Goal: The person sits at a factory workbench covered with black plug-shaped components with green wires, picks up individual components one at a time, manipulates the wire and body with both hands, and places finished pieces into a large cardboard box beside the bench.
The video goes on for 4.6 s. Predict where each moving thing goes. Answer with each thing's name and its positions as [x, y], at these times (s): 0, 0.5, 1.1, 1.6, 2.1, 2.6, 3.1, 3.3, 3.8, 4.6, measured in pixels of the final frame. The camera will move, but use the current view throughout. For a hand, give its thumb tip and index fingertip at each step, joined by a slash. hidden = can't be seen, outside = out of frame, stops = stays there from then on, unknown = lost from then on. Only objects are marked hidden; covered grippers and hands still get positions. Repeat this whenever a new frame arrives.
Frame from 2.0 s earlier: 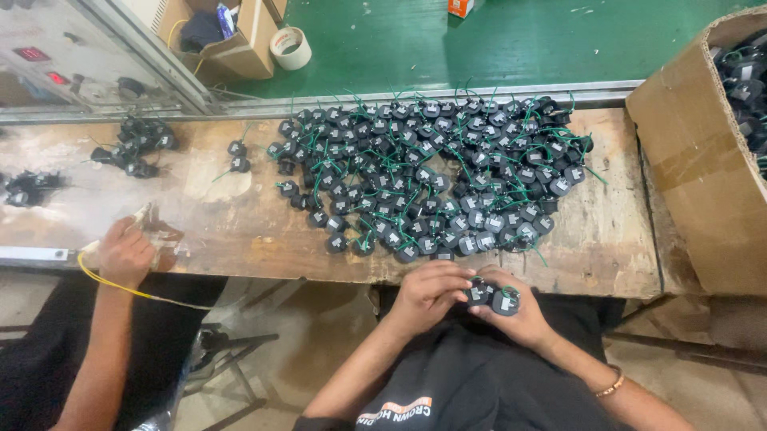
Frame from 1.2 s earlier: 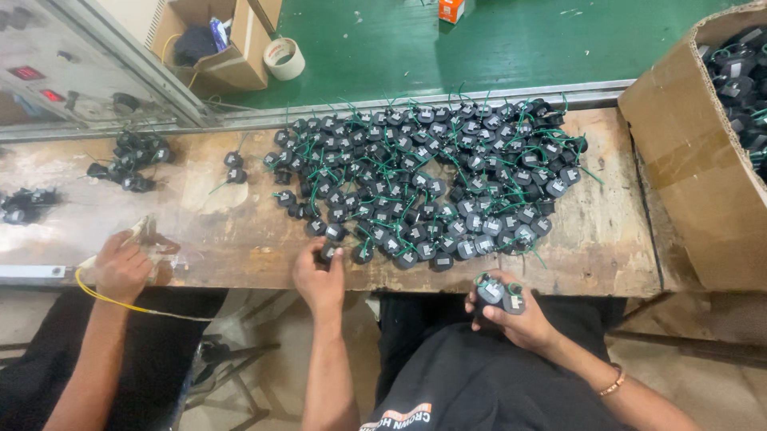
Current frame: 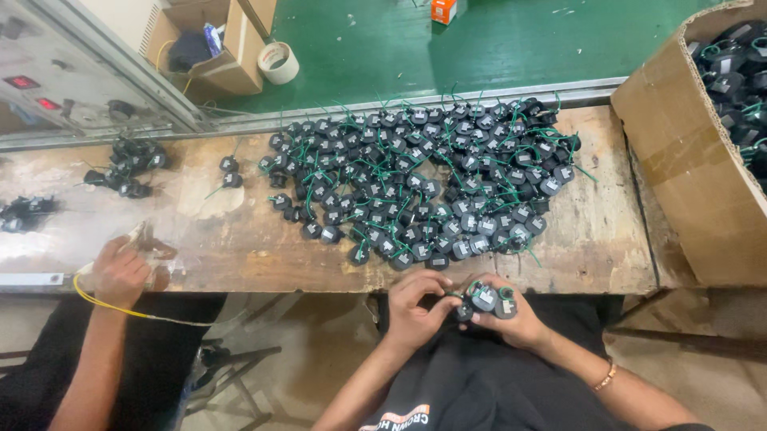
black plug component with green wire: [330, 233] [330, 233] [300, 275] [457, 293] [455, 308] hidden hidden hidden hidden hidden
black plug component with green wire: [358, 254] [358, 254] [358, 254] [358, 254] [358, 254] [355, 256] [342, 268] [322, 273] [334, 269] [334, 269]
black plug component with green wire: [312, 229] [312, 229] [312, 229] [312, 229] [312, 229] [312, 229] [312, 229] [312, 229] [309, 236] [451, 304]
left hand: [454, 300]/[437, 294] [336, 250]/[332, 235] [309, 271]/[302, 259] [453, 278]/[454, 268] [453, 291]/[437, 285] [364, 248]/[349, 243] [346, 279]/[340, 256] [347, 284]/[331, 253] [315, 243]/[303, 238] [450, 276]/[450, 272]
right hand: [473, 319]/[469, 292] [677, 256]/[699, 242] [611, 245]/[621, 232] [457, 314]/[447, 278] [457, 324]/[454, 297] [717, 214]/[735, 192] [475, 314]/[468, 282] [478, 310]/[470, 281] [479, 305]/[471, 278] [449, 320]/[437, 285]

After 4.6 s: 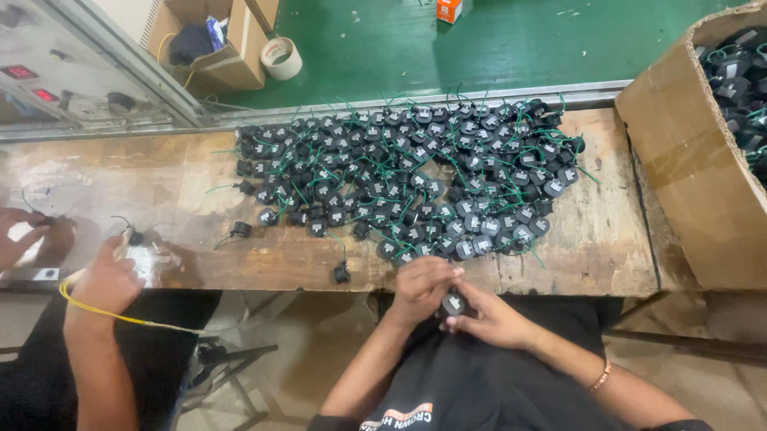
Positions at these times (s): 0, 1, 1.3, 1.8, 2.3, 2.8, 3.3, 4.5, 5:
black plug component with green wire: [342, 274] [348, 256] [466, 304] [458, 311] [476, 303] [484, 309] hidden hidden hidden
black plug component with green wire: [454, 304] [478, 306] [476, 308] [474, 311] hidden hidden hidden hidden hidden
left hand: [453, 276]/[452, 272] [350, 263]/[346, 255] [458, 285]/[460, 280] [447, 285]/[430, 278] [356, 184]/[356, 178] [452, 292]/[454, 286] [443, 310]/[435, 286] [448, 305]/[462, 293] [444, 291]/[439, 287]
right hand: [449, 320]/[438, 285] [466, 312]/[453, 287] [453, 317]/[450, 284] [450, 324]/[450, 298] [462, 310]/[449, 289] [455, 322]/[450, 294] [453, 323]/[453, 297] [457, 321]/[461, 297] [456, 317]/[465, 296]

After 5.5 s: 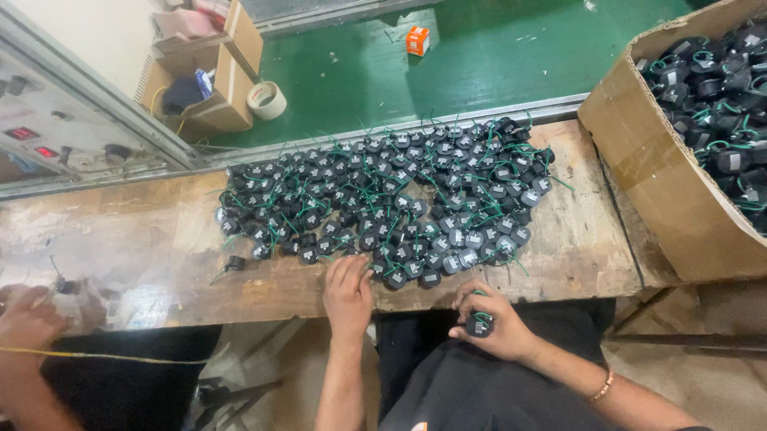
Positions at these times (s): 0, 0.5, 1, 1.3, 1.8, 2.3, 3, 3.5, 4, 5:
black plug component with green wire: [481, 323] [484, 319] [488, 309] [477, 320] [502, 300] [498, 298] [505, 291] [486, 292] [490, 308] [506, 288]
black plug component with green wire: hidden [337, 227] [468, 307] [456, 315] [479, 295] [474, 291] [482, 285] [471, 278] [473, 293] [493, 274]
black plug component with green wire: hidden hidden hidden hidden hidden hidden [341, 277] [389, 293] [448, 312] [477, 290]
left hand: [368, 273]/[367, 259] [344, 240]/[344, 234] [458, 302]/[470, 291] [453, 308]/[435, 300] [350, 275]/[318, 257] [226, 268]/[185, 268] [353, 276]/[345, 265] [468, 316]/[461, 290] [434, 297]/[424, 275] [397, 275]/[394, 261]
right hand: [452, 336]/[469, 321] [455, 329]/[468, 315] [456, 321]/[459, 287] [449, 334]/[448, 303] [480, 311]/[466, 284] [476, 304]/[466, 277] [491, 291]/[476, 269] [469, 295]/[456, 278] [464, 323]/[459, 287] [490, 300]/[479, 269]

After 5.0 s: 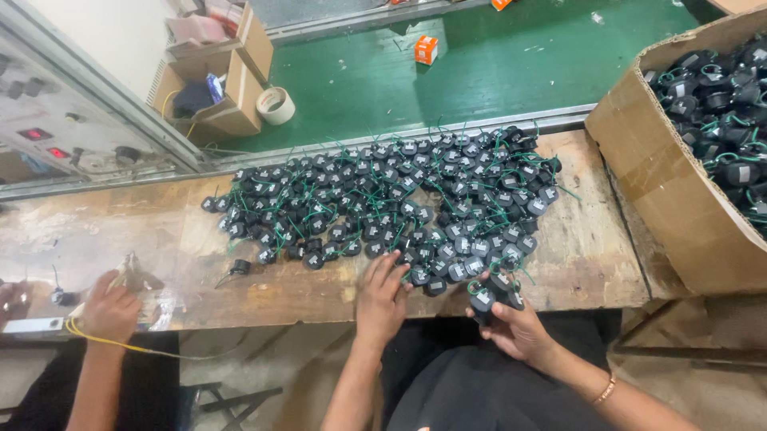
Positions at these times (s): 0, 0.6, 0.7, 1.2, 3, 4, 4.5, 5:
black plug component with green wire: [512, 297] [518, 288] [516, 290] [506, 306] outside hidden hidden hidden
black plug component with green wire: [482, 298] [486, 274] [483, 269] [484, 293] hidden hidden hidden hidden
black plug component with green wire: [404, 277] [435, 284] [473, 288] [470, 298] hidden hidden hidden hidden
black plug component with green wire: hidden hidden hidden hidden hidden [380, 270] [459, 326] [447, 338]
left hand: [402, 282]/[399, 267] [427, 270]/[423, 261] [448, 275]/[445, 267] [468, 306]/[452, 300] [382, 280]/[377, 267] [382, 280]/[380, 271] [457, 304]/[458, 299] [430, 327]/[416, 321]
right hand: [495, 308]/[484, 277] [502, 298]/[497, 264] [498, 300]/[495, 267] [472, 312]/[489, 279] [729, 185]/outside [460, 340]/[448, 312] [449, 338]/[443, 321] [444, 342]/[443, 327]

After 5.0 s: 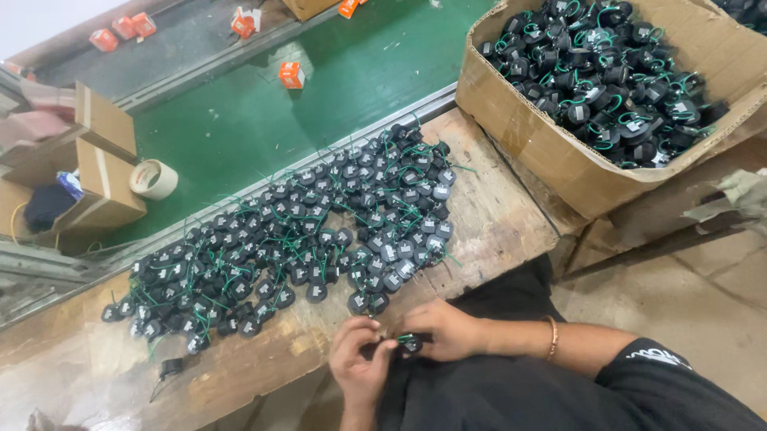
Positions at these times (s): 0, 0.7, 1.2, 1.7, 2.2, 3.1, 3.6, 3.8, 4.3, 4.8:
black plug component with green wire: [410, 345] [421, 319] [421, 313] [417, 334] [420, 331] [426, 325] [434, 325] [436, 326] hidden hidden
black plug component with green wire: [358, 303] [336, 306] [353, 307] [381, 321] [411, 337] hidden hidden hidden hidden hidden
black plug component with green wire: hidden hidden hidden hidden hidden [362, 324] [418, 317] [422, 331] [418, 339] [420, 341]
left hand: [391, 340]/[376, 342] [338, 314]/[320, 306] [357, 312]/[347, 300] [396, 322]/[395, 307] [412, 327]/[392, 330] [370, 322]/[361, 309] [410, 306]/[407, 300] [412, 321]/[409, 317] [416, 357]/[407, 340] [423, 334]/[398, 340]
right hand: [409, 350]/[402, 336] [416, 331]/[399, 317] [412, 329]/[399, 311] [407, 350]/[393, 318] [407, 350]/[408, 332] [417, 340]/[407, 338] [416, 339]/[399, 308] [425, 350]/[408, 324] [419, 352]/[407, 334] [420, 347]/[411, 334]

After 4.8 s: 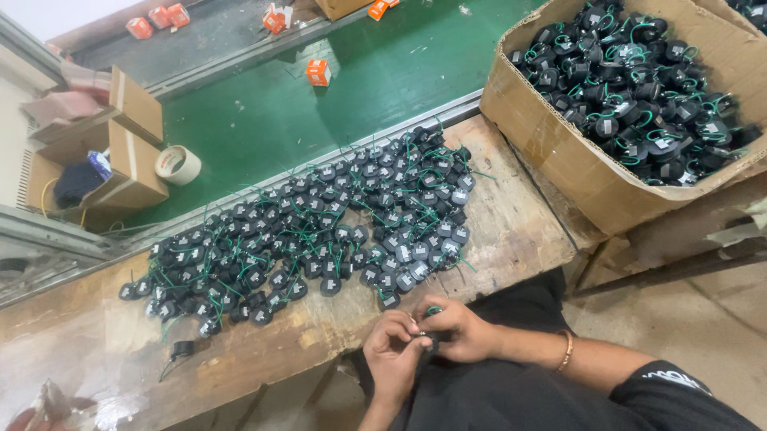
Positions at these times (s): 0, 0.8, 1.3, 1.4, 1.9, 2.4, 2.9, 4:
black plug component with green wire: hidden hidden [340, 304] [331, 310] [416, 332] [420, 348] [432, 339] [438, 325]
black plug component with green wire: hidden hidden hidden [347, 290] [347, 290] [347, 290] [349, 298] [418, 325]
left hand: [431, 338]/[406, 341] [353, 293]/[352, 279] [347, 293]/[331, 278] [343, 300]/[317, 285] [403, 315]/[402, 309] [413, 333]/[394, 338] [354, 301]/[344, 289] [405, 321]/[405, 312]
right hand: [427, 350]/[418, 336] [622, 146]/[654, 111] [426, 355]/[410, 340] [428, 362]/[409, 347] [422, 351]/[403, 309] [419, 361]/[415, 344] [429, 346]/[405, 335] [425, 343]/[413, 319]

